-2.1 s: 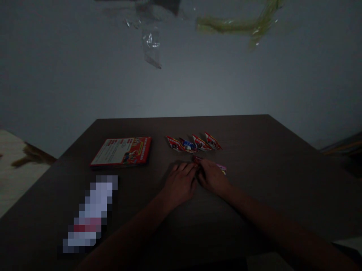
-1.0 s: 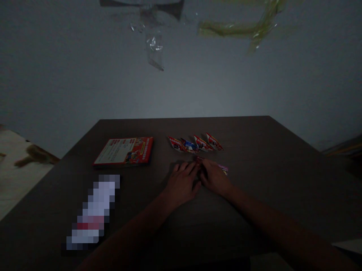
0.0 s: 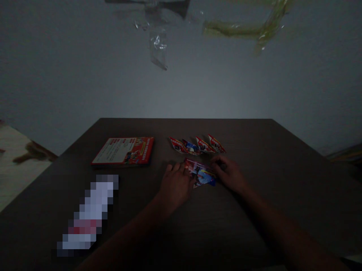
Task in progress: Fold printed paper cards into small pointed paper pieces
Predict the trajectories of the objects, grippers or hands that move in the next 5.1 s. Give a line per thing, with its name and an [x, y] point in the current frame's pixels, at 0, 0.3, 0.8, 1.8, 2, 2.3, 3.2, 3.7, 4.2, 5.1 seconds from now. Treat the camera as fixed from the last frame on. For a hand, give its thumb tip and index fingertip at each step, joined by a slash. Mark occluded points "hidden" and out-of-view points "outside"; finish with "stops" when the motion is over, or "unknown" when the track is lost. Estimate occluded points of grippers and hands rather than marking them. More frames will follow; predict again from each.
colorful printed paper card: [199, 172] [199, 172] [201, 171] [198, 169] [198, 168] [196, 168] [197, 166] [198, 164] [193, 164] [192, 161]
left hand: [195, 179]/[189, 174] [195, 177]/[190, 171] [198, 178]/[199, 170] [196, 179]/[200, 177] [197, 178]/[200, 176] [197, 178]/[199, 177] [200, 179]/[201, 178] [185, 157]/[183, 159] [207, 179]/[199, 172] [204, 172]/[199, 166]
right hand: [215, 165]/[211, 164] [214, 167]/[211, 165] [209, 170]/[210, 159] [207, 185]/[203, 174] [205, 179]/[201, 173] [205, 179]/[202, 175] [205, 174]/[206, 175] [212, 172]/[213, 173] [208, 176]/[210, 176] [207, 170]/[206, 180]

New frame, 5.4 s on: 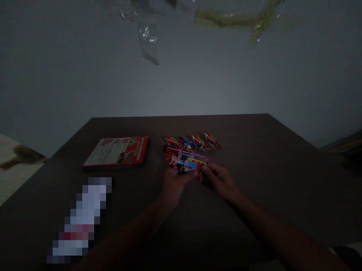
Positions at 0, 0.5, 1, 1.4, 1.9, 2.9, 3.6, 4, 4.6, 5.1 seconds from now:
colorful printed paper card: [186, 160] [193, 157] [199, 161] [205, 171] [200, 171] [197, 175] stops
left hand: [198, 171]/[193, 166] [195, 172]/[189, 163] [191, 169]/[185, 163] [196, 176]/[189, 167] [189, 169]/[182, 162] [188, 171]/[188, 171] [191, 187]/[193, 176] [187, 183]/[190, 182] [189, 183]/[194, 176] [192, 182]/[192, 171]
right hand: [203, 168]/[201, 179] [204, 169]/[205, 176] [206, 168]/[202, 168] [223, 147]/[215, 150] [211, 163]/[213, 159] [207, 172]/[204, 169] [209, 186]/[203, 177] [209, 182]/[202, 178] [207, 181]/[202, 178] [203, 180]/[197, 175]

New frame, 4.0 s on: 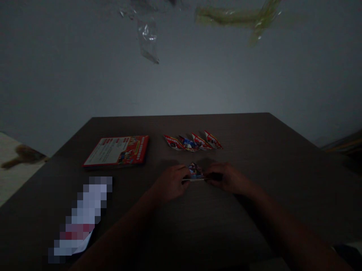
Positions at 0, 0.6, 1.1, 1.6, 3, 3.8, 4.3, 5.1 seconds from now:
left hand: [188, 182]/[190, 181] [190, 183]/[195, 175] [192, 181]/[193, 170] [192, 180]/[190, 172] [184, 181]/[181, 176] [185, 181]/[185, 178] stops
right hand: [209, 181]/[202, 177] [207, 180]/[202, 177] [203, 180]/[198, 174] [200, 179]/[197, 169] [206, 177]/[204, 168] [208, 177]/[204, 174] stops

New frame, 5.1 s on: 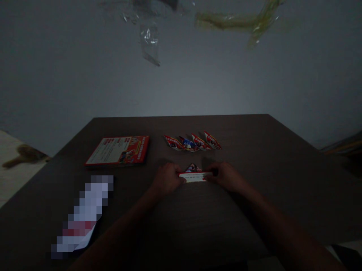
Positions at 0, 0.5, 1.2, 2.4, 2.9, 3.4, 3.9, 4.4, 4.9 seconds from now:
colorful printed paper card: [194, 174] [194, 174] [195, 172] [196, 184] [193, 182] [192, 182] [193, 182] [191, 175] [194, 171]
left hand: [184, 182]/[184, 177] [184, 181]/[185, 177] [185, 178]/[185, 173] [189, 186]/[189, 188] [189, 183]/[194, 181] [190, 183]/[193, 178] [189, 179]/[187, 176] [189, 170]/[186, 170] [191, 176]/[195, 172]
right hand: [206, 178]/[203, 174] [206, 177]/[203, 173] [208, 174]/[206, 172] [199, 184]/[198, 182] [197, 188]/[196, 186] [197, 188]/[195, 187] [196, 186]/[191, 180] [196, 180]/[190, 175] [199, 174]/[196, 171]

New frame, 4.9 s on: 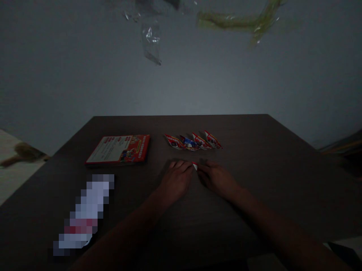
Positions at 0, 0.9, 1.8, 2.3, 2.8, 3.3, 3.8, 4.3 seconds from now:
left hand: [192, 175]/[196, 170] [197, 179]/[200, 173] [199, 179]/[201, 169] [201, 178]/[192, 170] [198, 178]/[188, 169] [197, 175]/[187, 168] [197, 175]/[195, 171] [199, 175]/[200, 175]
right hand: [200, 173]/[196, 170] [201, 173]/[198, 171] [202, 173]/[197, 169] [212, 163]/[204, 159] [213, 170]/[204, 166] [206, 176]/[204, 176] [206, 174]/[205, 175] [204, 174]/[204, 167]

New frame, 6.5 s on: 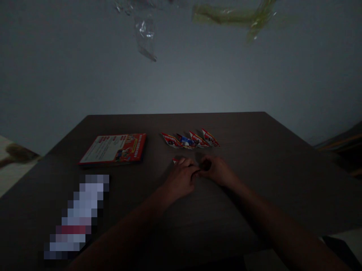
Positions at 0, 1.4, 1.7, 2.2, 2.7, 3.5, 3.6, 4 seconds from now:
colorful printed paper card: [196, 171] [197, 171] [196, 170] [195, 168] [195, 167] [184, 166] [182, 167] [185, 168]
left hand: [193, 176]/[202, 173] [197, 174]/[201, 173] [196, 174]/[201, 173] [200, 175]/[199, 175] [198, 175]/[198, 174] [171, 152]/[170, 148] [173, 152]/[174, 151] [181, 157]/[180, 159]
right hand: [199, 173]/[201, 165] [207, 171]/[206, 168] [206, 169]/[202, 166] [202, 171]/[198, 169] [200, 172]/[196, 165] [199, 172]/[196, 169] [198, 174]/[194, 171] [195, 177]/[192, 170]

